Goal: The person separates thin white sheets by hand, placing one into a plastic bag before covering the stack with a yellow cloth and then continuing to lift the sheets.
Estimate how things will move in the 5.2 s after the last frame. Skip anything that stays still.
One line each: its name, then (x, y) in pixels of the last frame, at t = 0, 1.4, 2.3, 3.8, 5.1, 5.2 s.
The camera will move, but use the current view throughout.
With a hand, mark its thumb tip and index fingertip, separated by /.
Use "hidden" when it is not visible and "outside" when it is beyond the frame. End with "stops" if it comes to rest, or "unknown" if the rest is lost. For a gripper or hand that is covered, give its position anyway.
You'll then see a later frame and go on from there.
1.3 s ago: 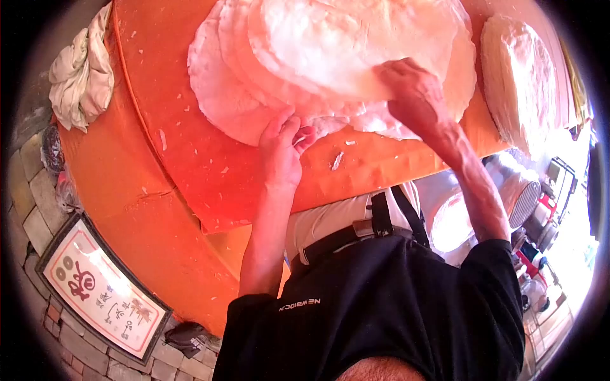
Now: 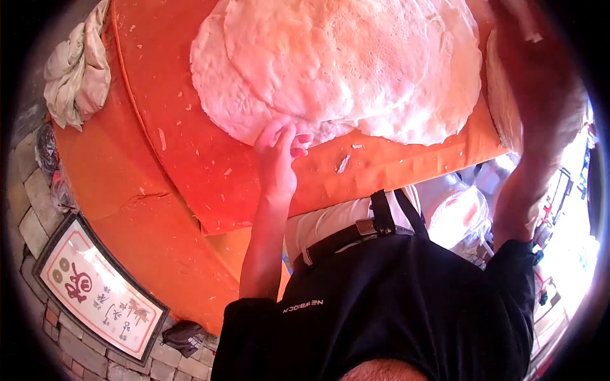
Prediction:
bunch of thin round white sheets: hidden (357, 36) (501, 42) (479, 76) (410, 73) (416, 58)
left hand: (289, 126)/(289, 117) (312, 130)/(314, 121) (328, 117)/(337, 108) (370, 130)/(367, 120) (381, 119)/(385, 102) (378, 115)/(380, 100)
right hand: (471, 12)/(467, 1) (394, 73)/(387, 68) (492, 43)/(490, 27) (524, 109)/(524, 91) (420, 119)/(421, 99) (450, 115)/(447, 99)

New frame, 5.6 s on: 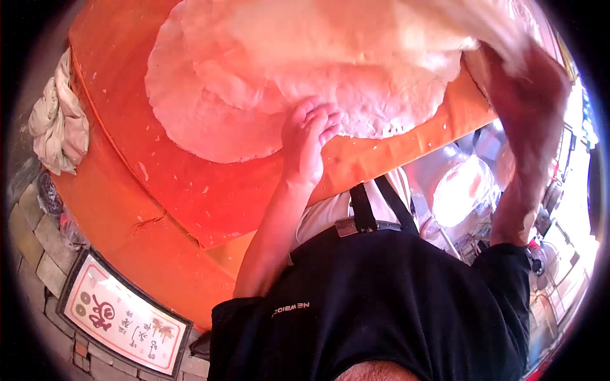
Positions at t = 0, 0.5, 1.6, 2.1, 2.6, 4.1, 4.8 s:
bunch of thin round white sheets: (372, 27) hidden (354, 56) outside (321, 25) outside outside
left hand: (321, 112)/(321, 101) (346, 94)/(339, 75) (321, 114)/(326, 106) (279, 97)/(282, 92) (288, 89)/(289, 95) (320, 16)/(327, 21) (312, 54)/(321, 48)
right hand: (445, 40)/(456, 29) outside (366, 127)/(376, 88) (466, 25)/outside (365, 62)/(355, 53) outside outside

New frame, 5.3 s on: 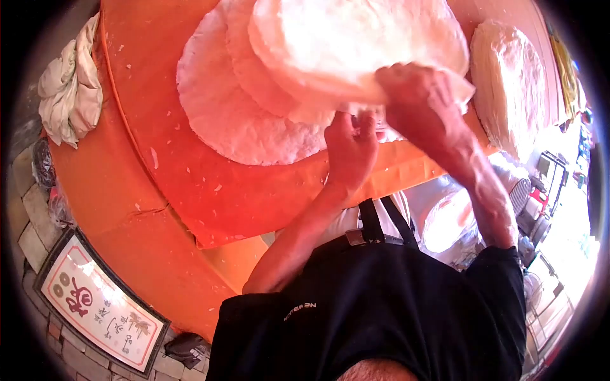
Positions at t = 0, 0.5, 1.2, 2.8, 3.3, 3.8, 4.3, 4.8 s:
bunch of thin round white sheets: (357, 46) (358, 53) (395, 89) (573, 137) (387, 101) (359, 138) (583, 156) (531, 114)
left hand: (369, 114)/(365, 104) (369, 127)/(374, 102) (360, 139)/(359, 120) (364, 155)/(373, 144) (344, 150)/(339, 137) (302, 202)/(274, 141) unknown
right hand: (386, 103)/(388, 86) (367, 117)/(375, 81) (391, 152)/(402, 113) unknown

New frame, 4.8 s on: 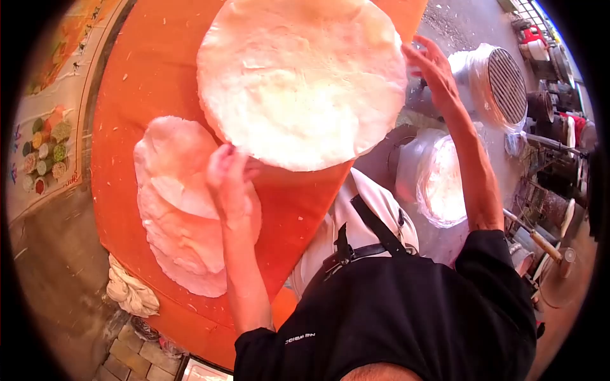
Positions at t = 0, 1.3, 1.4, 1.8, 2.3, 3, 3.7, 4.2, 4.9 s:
bunch of thin round white sheets: (301, 78) (277, 105) stops
bunch of thin round white sheets: (186, 214) (186, 214) (186, 214) (183, 233) (175, 245) (184, 193) (160, 249) (193, 232) (186, 238)
left hand: (240, 144)/(236, 141) (223, 169)/(220, 162) (226, 217)/(219, 209) (203, 271)/(200, 270) (188, 270)/(191, 272) (189, 238)/(193, 238) (203, 261)/(213, 251) (193, 273)/(193, 256) (196, 272)/(196, 258)
right hand: (406, 49)/(411, 44) (430, 40)/(413, 32) (407, 74)/(394, 65) (206, 213)/(216, 205) (159, 240)/(164, 233) (204, 141)/(207, 137) (114, 272)/(111, 263) (210, 215)/(189, 192) (211, 265)/(201, 261)

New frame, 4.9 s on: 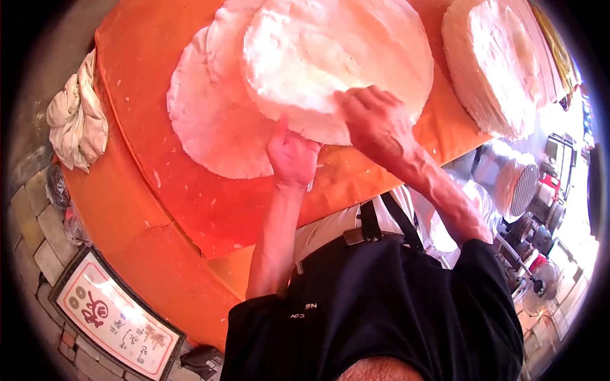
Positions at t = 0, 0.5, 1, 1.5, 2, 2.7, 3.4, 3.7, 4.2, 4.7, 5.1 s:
bunch of thin round white sheets: (338, 62) (333, 59) (337, 49) (348, 59) (423, 11) (303, 56) (293, 61) (290, 43) (335, 59) (344, 72) (345, 74)
left hand: (277, 116)/(298, 98) (267, 119)/(294, 100) (306, 126)/(308, 120) (340, 118)/(344, 122) (315, 136)/(322, 131) (297, 131)/(296, 124) (277, 116)/(287, 106) (286, 129)/(294, 121) (311, 145)/(315, 141) (332, 131)/(337, 126) (316, 125)/(332, 111)
right hand: (347, 121)/(339, 103) (342, 117)/(328, 100) (374, 93)/(354, 79) (383, 111)/(367, 92) (406, 48)/(389, 39) (340, 90)/(324, 81) (312, 113)/(306, 90) (332, 68)/(321, 62) (372, 98)/(360, 92) (383, 127)/(372, 111) (373, 131)/(370, 109)

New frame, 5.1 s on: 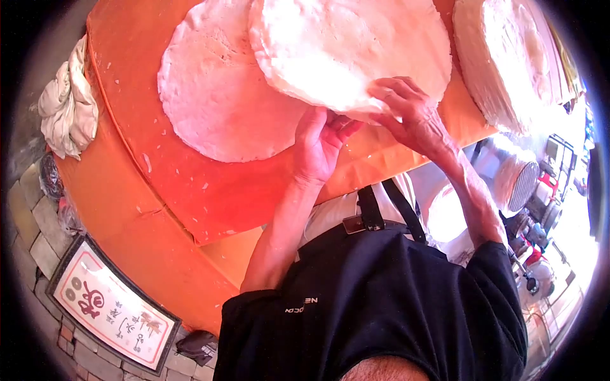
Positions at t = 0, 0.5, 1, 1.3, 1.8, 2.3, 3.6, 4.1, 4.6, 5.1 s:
bunch of thin round white sheets: (351, 52) (358, 47) (355, 46) (427, 12) (549, 46) (347, 61) (242, 73) (246, 74) (252, 71) (253, 71)
left hand: (317, 105)/(335, 91) (329, 106)/(336, 93) (340, 101)/(339, 93) (319, 101)/(325, 98) (295, 117)/(300, 118) (282, 136)/(312, 128) (208, 155)/(226, 140) (218, 144)/(218, 132) (194, 133)/(196, 127) (201, 136)/(197, 130)
right hand: (379, 115)/(376, 90) (377, 104)/(377, 93) (360, 103)/(364, 87) unknown

